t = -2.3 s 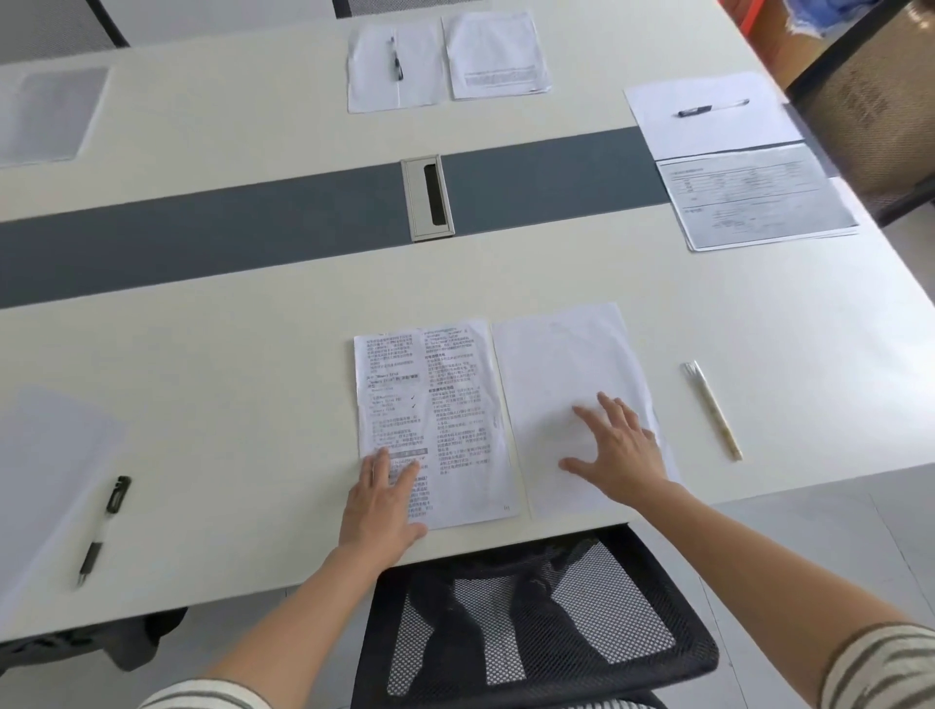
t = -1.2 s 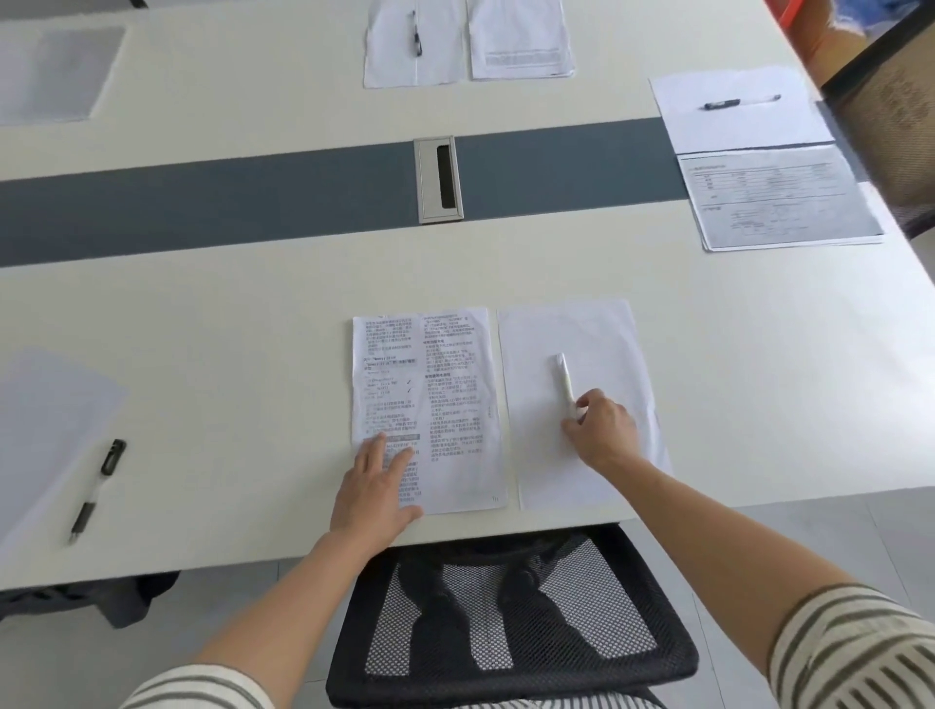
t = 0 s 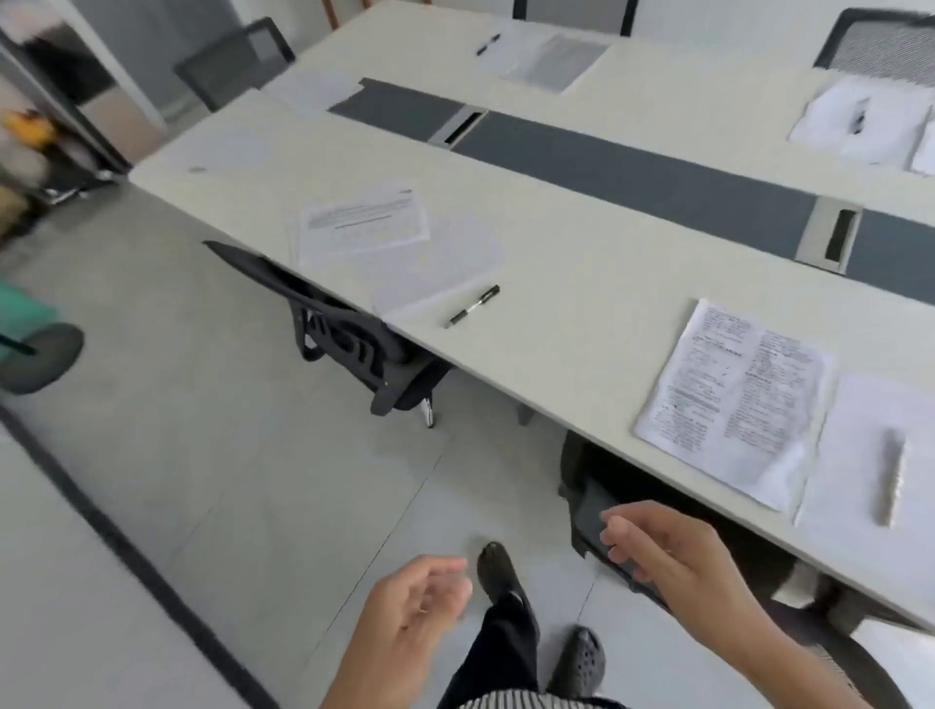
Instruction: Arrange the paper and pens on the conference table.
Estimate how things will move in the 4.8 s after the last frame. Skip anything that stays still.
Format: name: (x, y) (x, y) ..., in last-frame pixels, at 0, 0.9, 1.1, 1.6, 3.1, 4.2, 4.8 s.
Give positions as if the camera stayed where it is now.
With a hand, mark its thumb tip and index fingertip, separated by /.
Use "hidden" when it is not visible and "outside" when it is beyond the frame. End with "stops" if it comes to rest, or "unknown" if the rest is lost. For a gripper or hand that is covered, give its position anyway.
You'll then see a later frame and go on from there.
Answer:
printed paper stack with yellow logo: (361, 225) (361, 225) (361, 225) (361, 225) (363, 208) (358, 169) (362, 221)
left hand: (471, 594)/(473, 573) (93, 446)/(119, 444) (110, 353)/(144, 358) (155, 203)/(179, 217) (325, 182)/(325, 179) (305, 135)/(309, 132) (313, 226)/(334, 209)
right hand: (614, 527)/(600, 532) (239, 395)/(250, 404) (248, 320)/(261, 334) (263, 189)/(270, 204) (360, 217)/(366, 226) (364, 158)/(361, 158) (388, 250)/(425, 245)

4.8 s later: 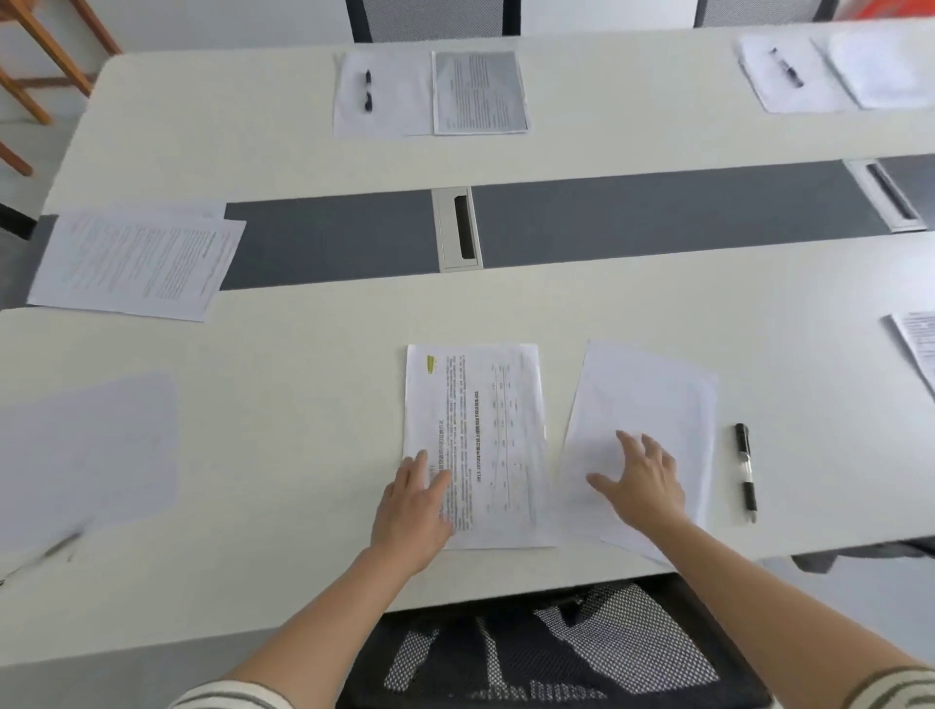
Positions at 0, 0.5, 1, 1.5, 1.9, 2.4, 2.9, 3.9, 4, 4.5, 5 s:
black and clear pen: (747, 472) (747, 472) (743, 433) (631, 412) (610, 426) stops
printed paper stack with yellow logo: (476, 444) (478, 425) stops
blank white sheet: (637, 446) (620, 439) (621, 411) stops
left hand: (452, 517)/(445, 463) (462, 524)/(448, 461) (464, 521)/(451, 461) (461, 521)/(445, 461) (460, 520)/(443, 461) (421, 537)/(420, 521) outside outside outside outside outside
right hand: (592, 474)/(621, 433) (595, 500)/(602, 439) (696, 451)/(714, 429) (638, 430)/(639, 419) (613, 446)/(618, 429) (586, 521)/(583, 515) outside outside outside outside outside

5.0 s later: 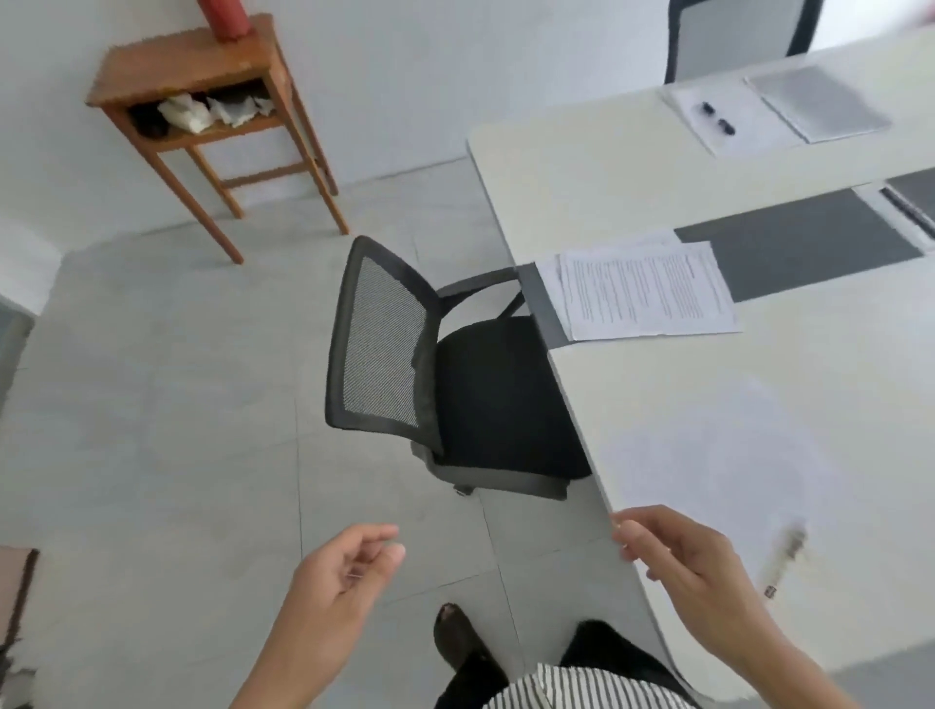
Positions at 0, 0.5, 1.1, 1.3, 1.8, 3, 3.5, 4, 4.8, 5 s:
printed text paper stack: (641, 289) (641, 289) (633, 289) (632, 299) (624, 305) (652, 249) (634, 236) (641, 254) (616, 261) (615, 257)
blank white sheet: (719, 475) (719, 475) (719, 475) (719, 475) (719, 475) (719, 475) (719, 475) (719, 475) (715, 493) (702, 455)
left hand: (404, 556)/(408, 533) (508, 383)/(515, 374) (572, 312)/(576, 285) (566, 328)/(576, 296) (548, 350)/(565, 327) (606, 209)/(603, 201) (583, 223)/(592, 205) (556, 236)/(556, 230) (568, 322)/(577, 293) (564, 321)/(574, 291)
right hand: (627, 530)/(611, 538) (636, 389)/(625, 402) (645, 336)/(652, 348) (656, 325)/(658, 350) (635, 309)/(643, 317) (675, 269)/(672, 264) (648, 258)/(659, 247) (641, 286)/(647, 288) (660, 409)/(707, 385) (643, 388)/(695, 364)

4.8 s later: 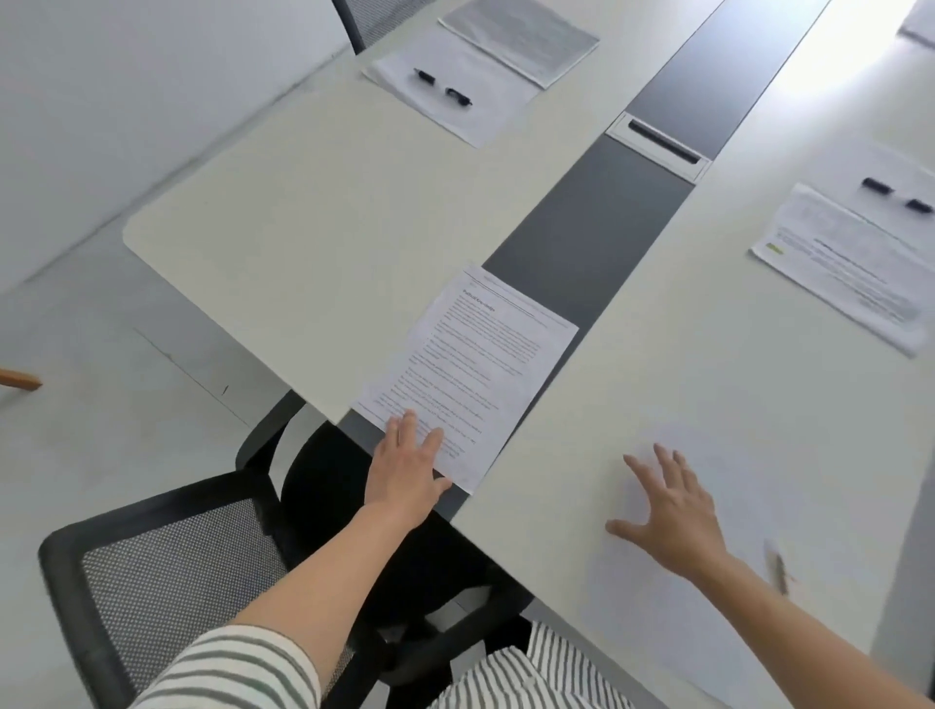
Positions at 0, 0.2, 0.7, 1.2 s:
printed text paper stack: (467, 376) (464, 374) (464, 374) (449, 362)
blank white sheet: (694, 563) (666, 525) (610, 477) (576, 452)
left hand: (452, 472)/(437, 419) (447, 473)/(432, 418) (461, 464)/(442, 409) (444, 458)/(427, 402)
right hand: (609, 520)/(629, 454) (578, 506)/(605, 436) (563, 506)/(590, 434) (526, 481)/(556, 413)

